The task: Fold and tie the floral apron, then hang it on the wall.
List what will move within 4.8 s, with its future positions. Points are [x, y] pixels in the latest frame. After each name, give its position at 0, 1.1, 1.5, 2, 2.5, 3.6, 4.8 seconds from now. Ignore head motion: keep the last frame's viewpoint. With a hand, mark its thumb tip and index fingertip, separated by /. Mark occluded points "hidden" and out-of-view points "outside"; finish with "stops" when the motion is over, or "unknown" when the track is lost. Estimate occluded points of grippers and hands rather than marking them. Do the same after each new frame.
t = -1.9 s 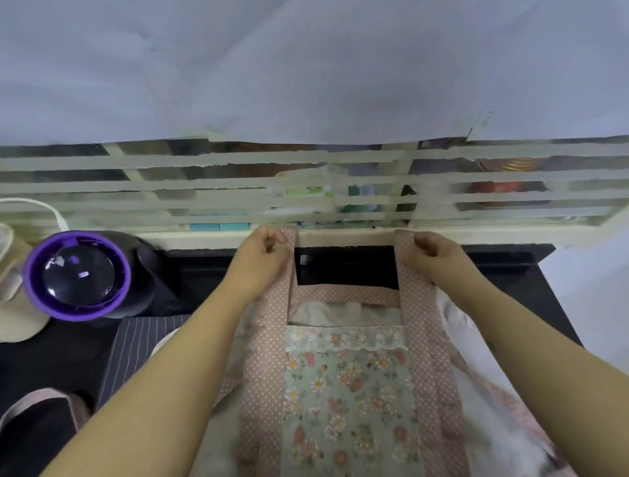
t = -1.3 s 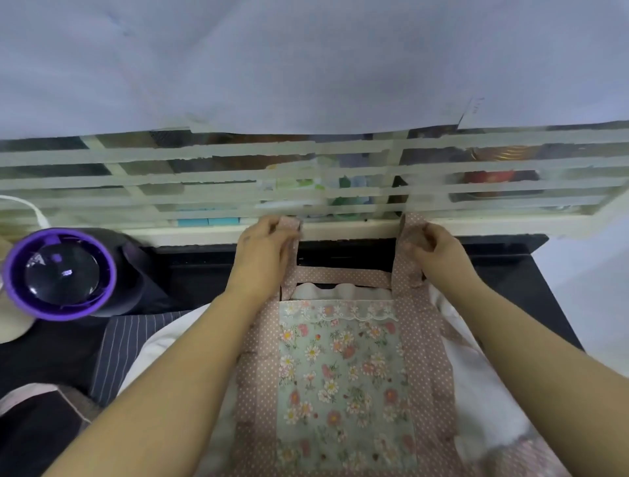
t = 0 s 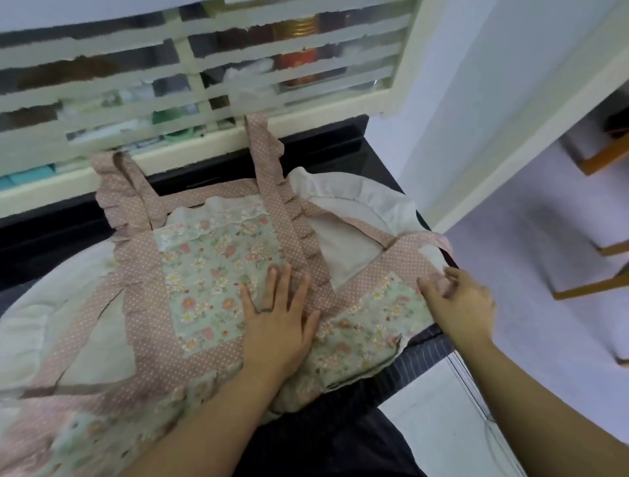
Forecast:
floral apron with pink polka-dot trim: [231, 315] [204, 333] [171, 354] [182, 346] [142, 378] [203, 319] [216, 322]
left hand: [316, 304]/[300, 283] [155, 410]/[152, 384] [59, 456]/[14, 422] outside/[135, 435] outside [100, 327]/[99, 295] [201, 328]/[182, 302]
right hand: [419, 277]/[439, 271] [195, 376]/[216, 313] [204, 380]/[222, 320] [332, 393]/[272, 347] [307, 310]/[301, 297] [256, 233]/[266, 235] [271, 270]/[275, 228]

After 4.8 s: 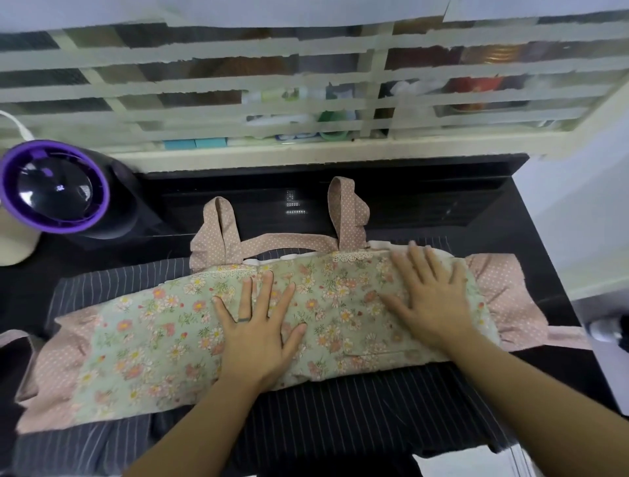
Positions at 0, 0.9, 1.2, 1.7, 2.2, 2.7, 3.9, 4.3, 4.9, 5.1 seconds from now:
floral apron with pink polka-dot trim: [314, 320] [294, 317] [287, 311] [289, 318] [302, 319] [300, 312] [337, 219] [331, 150] outside hidden
left hand: [301, 320]/[287, 288] [244, 406]/[260, 345] [221, 363]/[247, 325] [184, 306]/[181, 312] [301, 337]/[299, 300] [308, 348]/[297, 300] [237, 162]/[260, 177] [231, 32]/outside unknown
right hand: [383, 291]/[394, 248] [357, 378]/[321, 329] [366, 336]/[327, 314] [391, 288]/[393, 294] [380, 283]/[389, 292] [315, 356]/[306, 307] [401, 133]/[382, 158] [376, 46]/[337, 33] unknown

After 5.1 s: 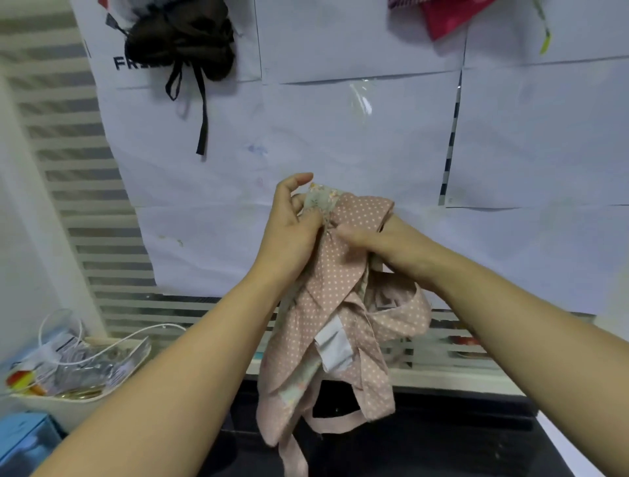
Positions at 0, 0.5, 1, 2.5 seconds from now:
floral apron with pink polka-dot trim: [334, 300] [357, 290] [360, 252] [259, 105]
left hand: [320, 201]/[314, 173] [355, 228]/[341, 221] [353, 249]/[358, 234] [230, 42]/[222, 50]
right hand: [332, 230]/[322, 215] [359, 196]/[355, 180] [364, 149]/[369, 150] [251, 207]/[248, 171]

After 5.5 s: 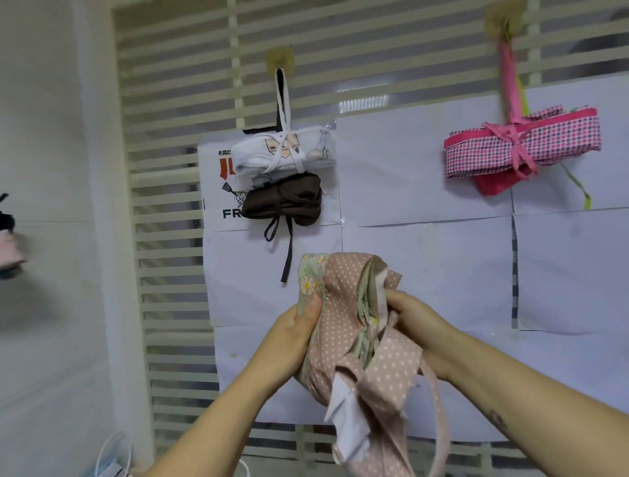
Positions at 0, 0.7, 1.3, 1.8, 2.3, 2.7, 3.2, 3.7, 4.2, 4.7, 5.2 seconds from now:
floral apron with pink polka-dot trim: [352, 339] [352, 330] [315, 331] [297, 339] [287, 328] [284, 322] [276, 306] [316, 295] [311, 276] [318, 293] [321, 288]
left hand: [320, 294]/[342, 305] [355, 301]/[361, 283] [305, 294]/[317, 289] [271, 304]/[288, 295] [275, 292]/[282, 287] [264, 282]/[277, 277] [253, 276]/[260, 275] [309, 280]/[308, 262] [302, 259]/[298, 228] [265, 215]/[313, 233] [248, 223]/[261, 221]
right hand: [360, 293]/[360, 312] [345, 300]/[325, 274] [338, 227]/[301, 256] [354, 266]/[344, 272] [358, 256]/[357, 265] [371, 278]/[368, 287] [314, 330]/[300, 336] [308, 272]/[299, 280] [298, 270]/[288, 265] [305, 274]/[296, 262] [294, 282]/[290, 259]

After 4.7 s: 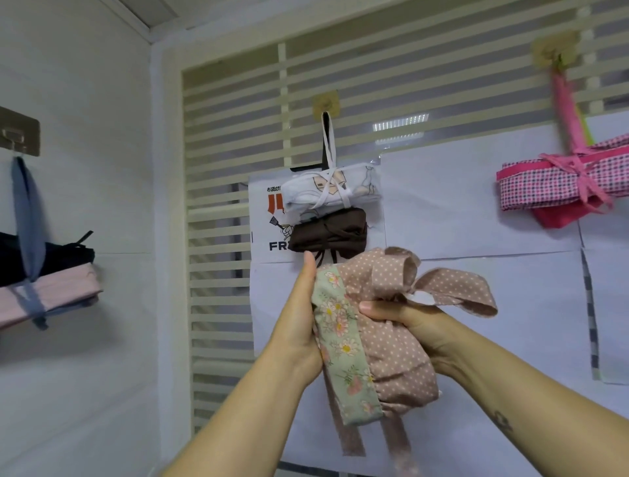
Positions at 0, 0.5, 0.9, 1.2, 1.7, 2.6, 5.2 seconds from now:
floral apron with pink polka-dot trim: [374, 334] [376, 329] [396, 307] [401, 297] [399, 307] [382, 307] [323, 303]
left hand: [321, 254]/[366, 271] [300, 259]/[314, 258] [311, 263]/[328, 261] [309, 276]/[330, 276] [298, 286]/[303, 285] [344, 316]/[353, 318] [304, 283]/[311, 280]
right hand: [360, 314]/[348, 300] [351, 323]/[344, 298] [401, 290]/[369, 271] [414, 281]/[379, 262] [388, 282]/[373, 273] [380, 288]/[350, 279] [364, 328]/[383, 337]

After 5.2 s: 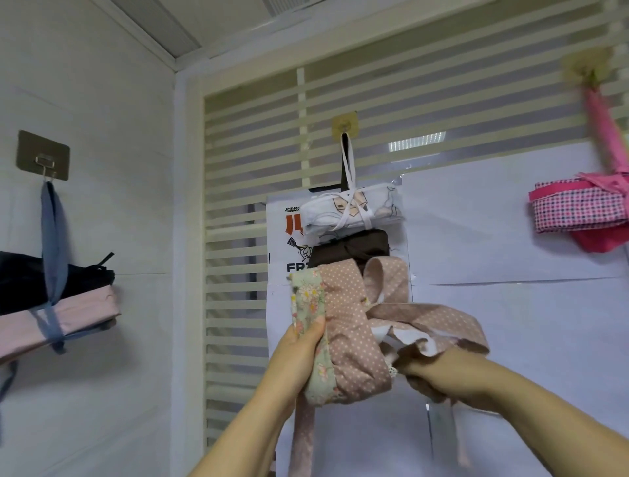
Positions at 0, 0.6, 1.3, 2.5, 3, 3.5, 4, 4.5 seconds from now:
floral apron with pink polka-dot trim: [346, 332] [366, 362] [373, 339] [411, 408] outside outside outside outside
left hand: [325, 310]/[332, 307] [348, 342]/[354, 340] [355, 330]/[350, 321] [395, 376]/[421, 391] unknown
right hand: [391, 362]/[413, 374] [392, 340]/[403, 366] [368, 350]/[381, 349] [388, 395]/[397, 404] unknown

